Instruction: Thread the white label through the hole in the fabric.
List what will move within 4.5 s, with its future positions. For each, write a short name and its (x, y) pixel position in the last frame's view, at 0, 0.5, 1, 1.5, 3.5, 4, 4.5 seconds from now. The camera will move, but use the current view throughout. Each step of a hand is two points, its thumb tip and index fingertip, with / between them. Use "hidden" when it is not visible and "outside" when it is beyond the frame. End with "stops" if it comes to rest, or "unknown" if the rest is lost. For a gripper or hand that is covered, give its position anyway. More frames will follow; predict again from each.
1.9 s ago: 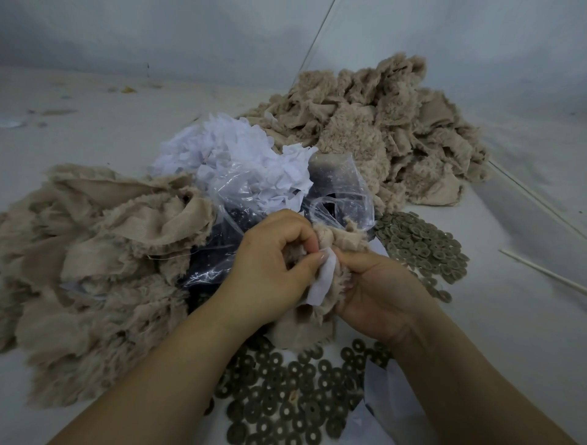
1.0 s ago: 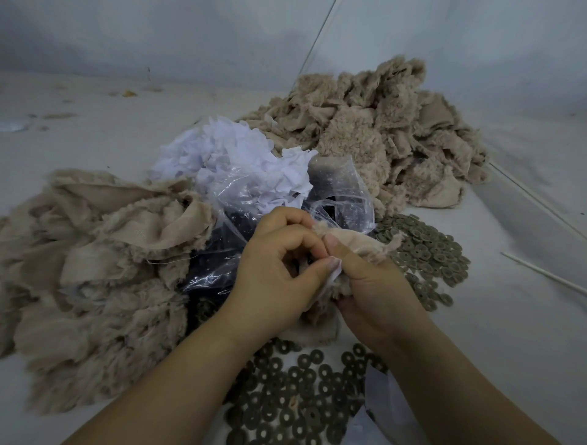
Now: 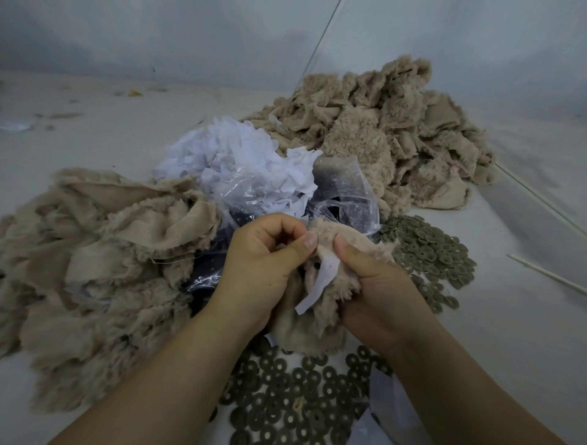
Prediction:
beige plush fabric piece: (326, 289) (331, 299) (323, 308) (326, 295) (283, 337) (307, 321) (321, 301)
white label strip: (321, 280) (324, 277) (311, 296) (316, 271) (298, 314) (308, 281) (320, 276)
left hand: (315, 239)/(314, 242) (332, 274)/(346, 258) (336, 272)/(331, 272) (315, 239)/(308, 237) (319, 289)/(308, 284) (319, 257)/(308, 254) (322, 248)/(315, 251)
right hand: (331, 238)/(299, 240) (321, 249)/(300, 245) (326, 245)/(302, 247) (327, 244)/(312, 244) (278, 240)/(269, 237) (359, 312)/(351, 319) (330, 262)/(319, 250)

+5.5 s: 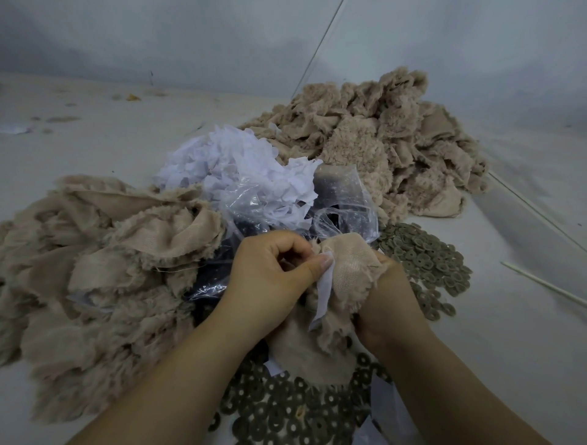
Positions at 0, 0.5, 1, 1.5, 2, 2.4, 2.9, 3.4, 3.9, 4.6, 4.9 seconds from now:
beige plush fabric piece: (330, 307) (327, 311) (325, 319) (329, 322) (329, 324) (332, 321) (327, 314) (329, 312) (329, 310) (327, 312) (327, 315)
left hand: (327, 255)/(318, 263) (320, 255)/(311, 266) (330, 257)/(314, 264) (316, 255)/(317, 261) (323, 256)/(332, 253) (324, 257)/(328, 255) (324, 257)/(323, 244) (329, 261)/(330, 264) (334, 252)/(316, 255) (321, 255)/(314, 259) (320, 257)/(314, 262)
right hand: (336, 260)/(328, 271) (342, 230)/(311, 255) (329, 249)/(320, 253) (331, 247)/(322, 251) (330, 245)/(326, 260) (330, 248)/(320, 256) (331, 247)/(317, 250) (332, 247)/(316, 254) (330, 247)/(322, 260) (328, 252)/(324, 267) (348, 278)/(323, 286)

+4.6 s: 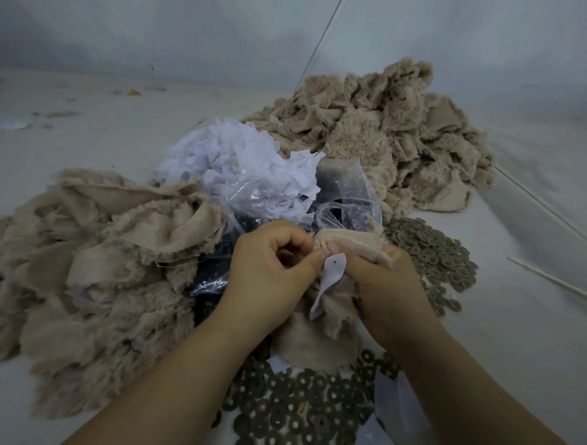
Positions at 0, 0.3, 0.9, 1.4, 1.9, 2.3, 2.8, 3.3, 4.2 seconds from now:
beige plush fabric piece: (330, 307) (330, 311) (332, 313) (330, 315) (331, 317) (330, 318) (326, 321) (326, 323) (331, 311)
white label strip: (328, 280) (328, 282) (328, 287) (326, 283) (321, 287) (320, 285) (321, 291) (328, 291) (335, 279)
left hand: (324, 249)/(316, 254) (323, 252)/(316, 256) (324, 257)/(323, 261) (314, 258)/(326, 249) (324, 252)/(324, 257) (325, 248)/(323, 253) (315, 248)/(316, 253) (314, 244)/(317, 252) (324, 256)/(338, 234)
right hand: (331, 246)/(327, 262) (351, 273)/(325, 282) (328, 249)/(328, 264) (334, 242)/(347, 276) (330, 247)/(338, 269) (329, 246)/(335, 269) (323, 257)/(319, 253) (331, 253)/(318, 248) (334, 245)/(314, 249)

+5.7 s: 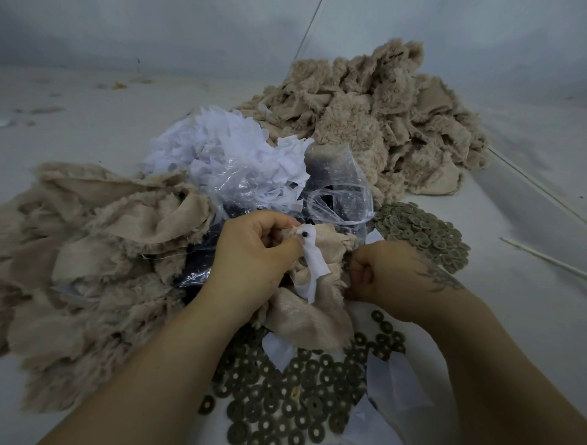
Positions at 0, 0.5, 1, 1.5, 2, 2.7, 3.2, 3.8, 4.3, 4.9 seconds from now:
beige plush fabric piece: (316, 295) (313, 310) (313, 310) (316, 309) (319, 306) (320, 303) (324, 305) (323, 308) (324, 310) (319, 310)
white label strip: (314, 261) (321, 276) (320, 273) (327, 274) (330, 272) (334, 273) (337, 275) (333, 278) (329, 277) (320, 279)
left hand: (298, 238)/(305, 232) (307, 242)/(313, 239) (303, 234)/(307, 239) (307, 238)/(312, 249) (311, 233)/(317, 234) (309, 234)/(312, 240) (312, 237)/(312, 242) (310, 232)/(308, 245) (305, 230)/(321, 226) (307, 232)/(320, 221)
right hand: (342, 290)/(355, 287) (313, 239)/(310, 229) (315, 235)/(312, 229) (319, 225)/(310, 221) (320, 224)/(312, 220) (319, 233)/(301, 224) (321, 235)/(302, 223) (320, 233)/(308, 222) (316, 231)/(312, 240) (314, 229)/(301, 253)

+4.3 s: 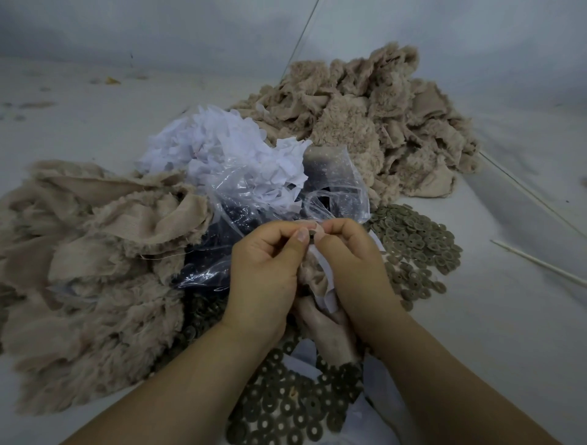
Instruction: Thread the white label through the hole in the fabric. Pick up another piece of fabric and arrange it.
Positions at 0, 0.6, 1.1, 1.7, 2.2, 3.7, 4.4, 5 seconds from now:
beige plush fabric piece: (323, 310) (318, 308) (314, 298) (312, 306) (321, 306) (138, 200) (147, 219) (147, 219)
white label strip: (327, 278) (318, 279) (315, 281) (316, 279) (321, 278) hidden (189, 216) (189, 216)
beige plush fabric piece: hidden hidden hidden hidden (385, 183) (370, 165) (405, 128) (317, 237)
dark plastic washer: (312, 235) (314, 235) hidden hidden hidden hidden (173, 204) (173, 204)
left hand: (304, 232)/(320, 228) (306, 234)/(319, 223) (309, 234)/(319, 220) (304, 234)/(316, 226) (309, 230)/(321, 223) (238, 219)/(238, 207) (313, 243)/(311, 212) (310, 211)/(325, 203)
right hand: (315, 232)/(311, 241) (312, 230)/(300, 254) (318, 237)/(304, 255) (317, 230)/(303, 259) (319, 232)/(296, 246) (365, 188)/(361, 163) (408, 116)/(427, 100) (323, 206)/(318, 174)

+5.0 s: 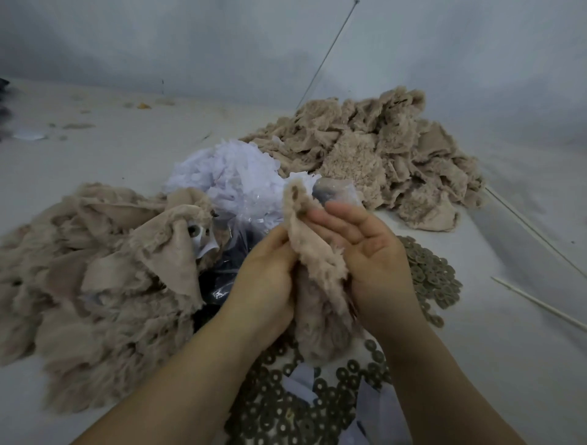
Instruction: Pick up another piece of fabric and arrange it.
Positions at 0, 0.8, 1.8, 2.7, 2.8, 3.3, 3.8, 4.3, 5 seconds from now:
beige plush fabric piece: (318, 271) (314, 286) (305, 266) (305, 294) (305, 295) (319, 275) (341, 249) (326, 280) (311, 282)
left hand: (314, 243)/(328, 237) (277, 231)/(300, 245) (296, 245)/(286, 246) (278, 249)/(288, 231) (277, 251)/(285, 230) (301, 257)/(306, 267) (324, 239)/(296, 256) (333, 256)/(321, 261) (303, 236)/(301, 258)
right hand: (327, 239)/(324, 211) (329, 243)/(330, 240) (340, 234)/(333, 288) (330, 242)/(291, 263) (325, 246)/(290, 263) (359, 238)/(314, 246) (320, 247)/(290, 243) (335, 244)/(303, 246) (308, 262)/(292, 249)

